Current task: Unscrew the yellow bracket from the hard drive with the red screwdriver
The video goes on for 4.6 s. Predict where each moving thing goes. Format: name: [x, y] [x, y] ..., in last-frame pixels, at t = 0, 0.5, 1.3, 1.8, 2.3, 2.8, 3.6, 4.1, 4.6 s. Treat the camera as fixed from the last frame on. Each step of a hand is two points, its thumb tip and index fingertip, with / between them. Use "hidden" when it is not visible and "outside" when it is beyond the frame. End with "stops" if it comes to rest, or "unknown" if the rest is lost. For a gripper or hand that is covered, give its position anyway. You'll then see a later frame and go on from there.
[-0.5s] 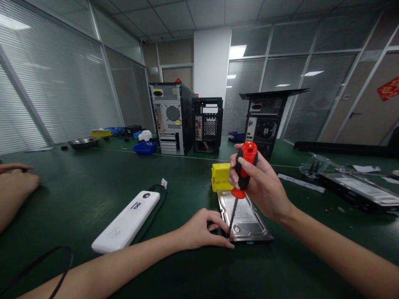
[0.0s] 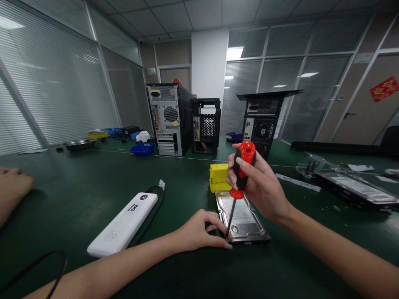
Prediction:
red and black screwdriver: [239, 184] [238, 186] [240, 187] [238, 191] [238, 193] [241, 198] stops
right hand: [239, 162]/[235, 148] [236, 164]/[234, 149] [239, 165]/[234, 150] [233, 174]/[231, 154] [233, 181]/[225, 152] [244, 186]/[227, 158] [245, 176]/[232, 154] [243, 174]/[237, 158] [238, 180]/[232, 161]

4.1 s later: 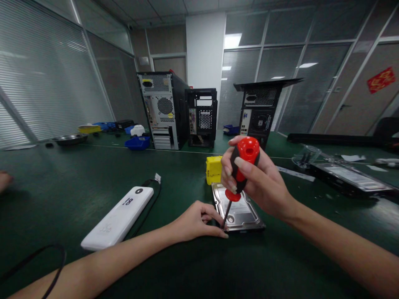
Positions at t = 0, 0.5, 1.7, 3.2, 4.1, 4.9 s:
red and black screwdriver: [238, 184] [235, 186] [224, 185] [229, 182] [231, 178] [228, 182]
right hand: [237, 164]/[232, 147] [231, 170]/[226, 150] [222, 161]/[213, 154] [227, 152]/[222, 147] [229, 145]/[221, 140] [219, 161]/[220, 148]

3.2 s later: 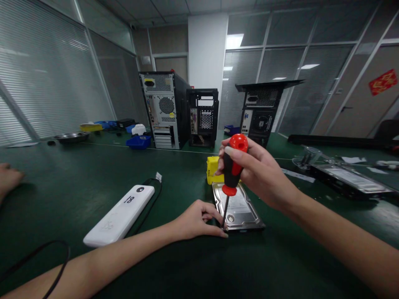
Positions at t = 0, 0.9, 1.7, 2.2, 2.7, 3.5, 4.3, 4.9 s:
red and black screwdriver: [231, 180] [233, 176] [232, 180] [238, 178] hidden hidden [314, 218] [314, 218]
silver hard drive: [237, 207] [237, 207] [237, 207] [237, 207] [237, 207] [237, 207] [238, 205] [244, 215]
left hand: [228, 239]/[227, 230] [229, 240]/[227, 230] [230, 240]/[228, 231] [229, 239]/[227, 230] [228, 239]/[228, 231] [229, 236]/[224, 215] [225, 244]/[211, 174] [229, 255]/[212, 177]
right hand: [229, 151]/[224, 146] [231, 144]/[223, 140] [221, 160]/[222, 148] [247, 147]/[232, 136] unknown

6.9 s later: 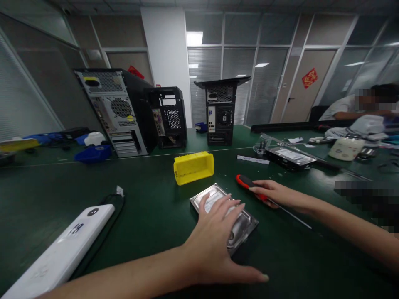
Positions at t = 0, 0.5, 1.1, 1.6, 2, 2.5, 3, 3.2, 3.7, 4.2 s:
red and black screwdriver: [261, 195] [262, 172] [250, 196] [241, 211] stops
silver hard drive: [223, 216] [214, 220] [209, 220] [209, 219] [207, 219] [198, 201] stops
left hand: [269, 285]/[247, 207] [249, 257]/[248, 243] [242, 262]/[243, 250] [242, 261]/[242, 247] [238, 259]/[238, 243] [223, 233]/[226, 221] [220, 229]/[225, 219] stops
right hand: [249, 189]/[247, 188] [257, 170]/[251, 160] [244, 194]/[239, 174] [251, 241]/[241, 243] [248, 244]/[238, 249] [218, 218]/[216, 221] [218, 217]/[219, 219] [218, 218]/[218, 222] [223, 219]/[217, 223] [225, 220]/[216, 224]

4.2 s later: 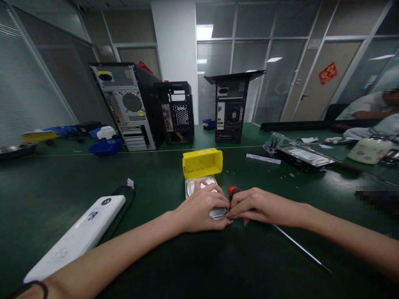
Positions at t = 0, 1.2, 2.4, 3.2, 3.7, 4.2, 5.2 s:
red and black screwdriver: [255, 211] hidden [237, 170] [242, 169] [245, 168] [253, 167] [236, 170]

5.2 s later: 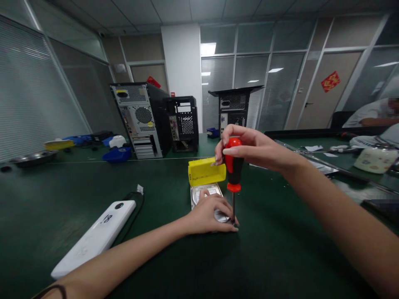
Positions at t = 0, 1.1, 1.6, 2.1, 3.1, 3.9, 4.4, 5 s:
right hand: [228, 152]/[225, 147] [230, 164]/[221, 154] [228, 170]/[222, 156] [232, 167]/[215, 156] [233, 164]/[216, 152] [232, 165]/[216, 151] [224, 168]/[223, 155] [225, 171]/[225, 159]

